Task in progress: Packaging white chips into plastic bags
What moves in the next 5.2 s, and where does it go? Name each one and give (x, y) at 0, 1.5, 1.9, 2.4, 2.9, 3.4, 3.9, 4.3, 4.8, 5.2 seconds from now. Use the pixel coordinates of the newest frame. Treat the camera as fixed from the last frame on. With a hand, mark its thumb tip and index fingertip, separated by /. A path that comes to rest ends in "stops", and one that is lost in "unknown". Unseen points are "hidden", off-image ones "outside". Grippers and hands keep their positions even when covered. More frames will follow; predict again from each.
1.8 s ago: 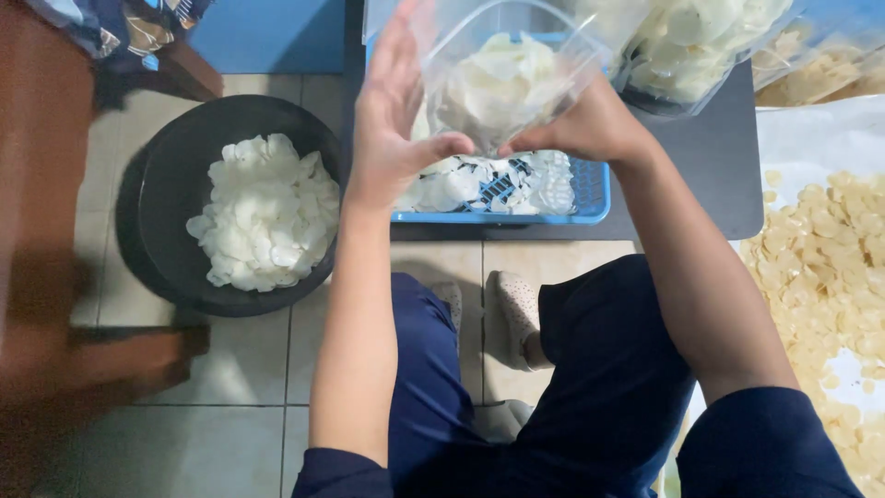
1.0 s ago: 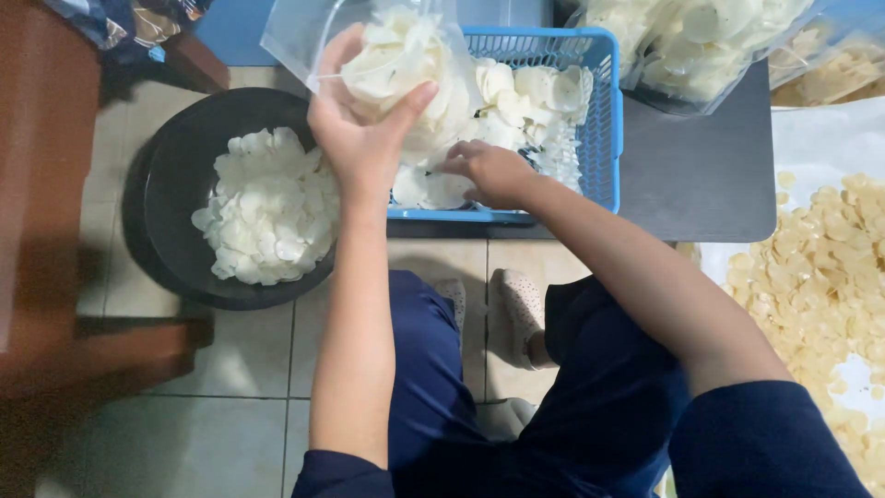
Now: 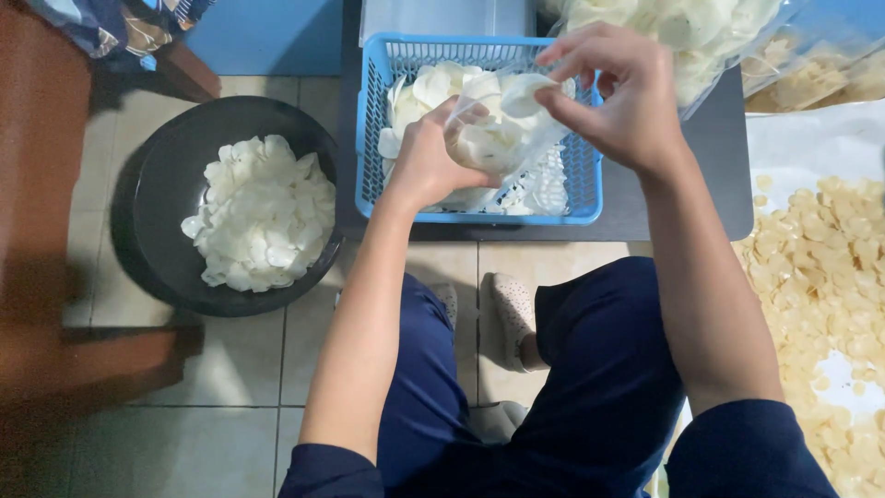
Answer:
clear zip bag of white chips: (501, 131) (501, 156) (489, 161) (497, 156) (491, 139) (486, 114) (477, 124) (484, 139) stops
left hand: (492, 185)/(484, 122) (491, 208)/(493, 125) (492, 213)/(497, 138) (493, 210)/(494, 126) (499, 179)/(496, 104) (493, 122)/(467, 46) (503, 144)/(476, 74) (507, 170)/(494, 103) (511, 170)/(493, 101) (502, 170)/(499, 107)
right hand: (542, 93)/(555, 91) (512, 141)/(511, 137) (505, 132)/(508, 140) (526, 124)/(499, 127) (540, 161)/(544, 10) (495, 116)/(499, 41) (506, 130)/(529, 55) (538, 162)/(524, 142) (531, 170)/(508, 126) (521, 171)/(505, 138)

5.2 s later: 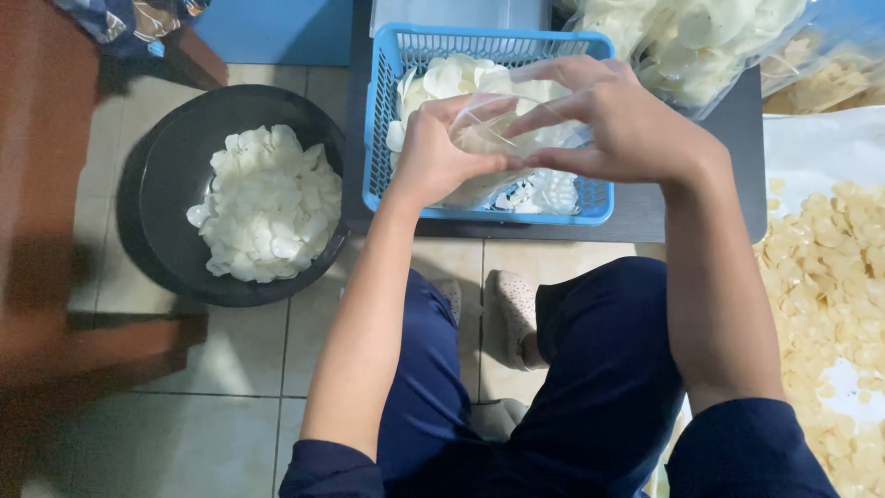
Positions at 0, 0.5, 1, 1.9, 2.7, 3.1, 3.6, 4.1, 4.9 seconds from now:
clear zip bag of white chips: (498, 138) (500, 139) (501, 142) (514, 130) (504, 130) (504, 129) (499, 145) (508, 150) (525, 157)
left hand: (514, 168)/(513, 104) (522, 149)/(510, 92) (516, 141)/(509, 100) (522, 124)/(517, 85) (495, 109)/(491, 87) (525, 141)/(509, 96) (513, 197)/(503, 106) (511, 203)/(516, 123) (519, 213)/(528, 131)
right hand: (533, 169)/(519, 135) (536, 136)/(515, 89) (530, 127)/(519, 109) (540, 108)/(539, 96) (515, 106)/(518, 79) (540, 115)/(567, 61) (524, 167)/(507, 53) (572, 129)/(529, 113) (584, 129)/(591, 131)

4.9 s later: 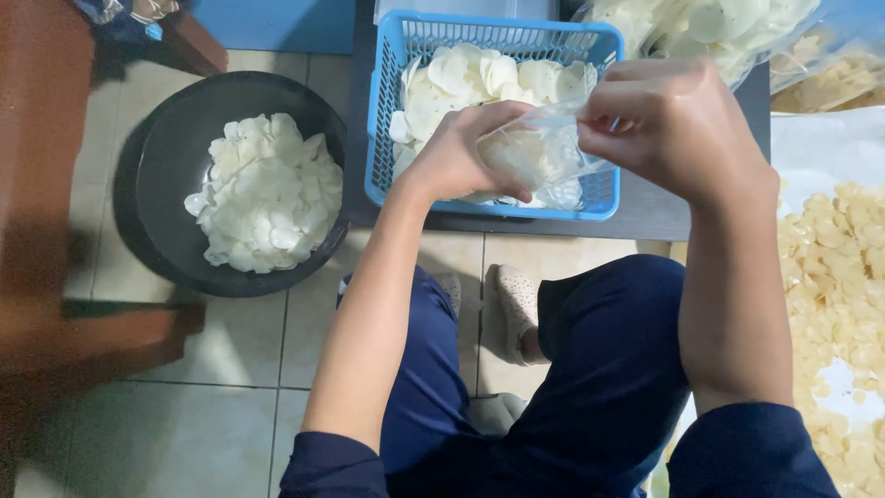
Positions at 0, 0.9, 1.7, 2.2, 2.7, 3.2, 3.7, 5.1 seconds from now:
clear zip bag of white chips: (532, 149) (517, 156) (515, 121) (508, 123) (503, 124) (505, 133) (502, 131) (509, 142)
left hand: (524, 207)/(535, 123) (519, 206)/(532, 129) (529, 152)/(524, 64) (522, 111)/(512, 62) (531, 121)/(523, 69) (520, 115)/(509, 63) (510, 100)/(503, 64) (507, 94)/(502, 78)
right hand: (595, 122)/(603, 124) (541, 141)/(525, 131) (542, 164)/outside (528, 104)/(542, 38) (539, 84)/(538, 46) (531, 81)/(535, 63) (529, 80)/(534, 68) (523, 82)/(541, 68)

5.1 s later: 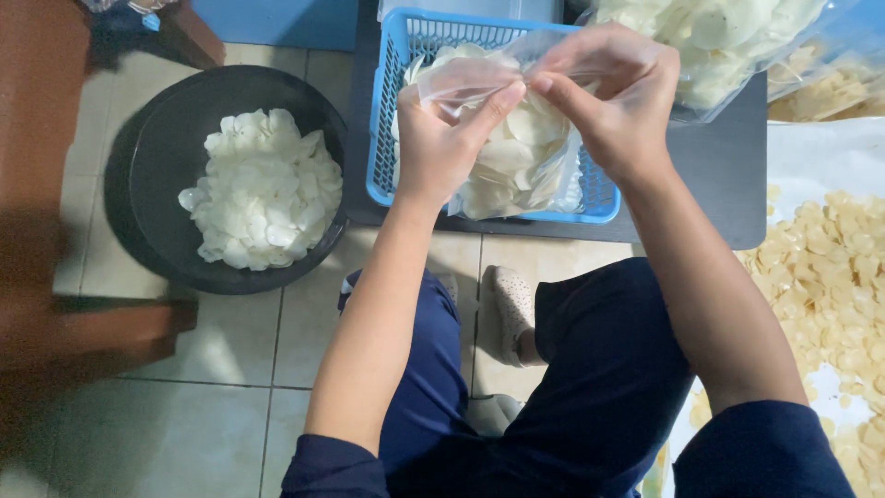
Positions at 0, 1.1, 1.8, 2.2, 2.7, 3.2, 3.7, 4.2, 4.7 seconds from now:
clear zip bag of white chips: (517, 142) (527, 121) (529, 122) (521, 121) (514, 117) (519, 125) (516, 120) outside outside
left hand: (517, 94)/(512, 78) (496, 72)/(501, 63) (534, 103)/(509, 28) (513, 79)/(512, 59) (502, 73)/(503, 53) (501, 78)/(503, 60) (484, 65)/(488, 55) (469, 86)/(481, 77) (485, 74)/(496, 71)
right hand: (533, 82)/(551, 69) (556, 66)/(588, 44) (566, 72)/(605, 50) (560, 73)/(573, 70) (575, 61)/(583, 56) (583, 71)/(599, 69) (601, 46)/(574, 43) (592, 40)/outside (616, 35)/outside

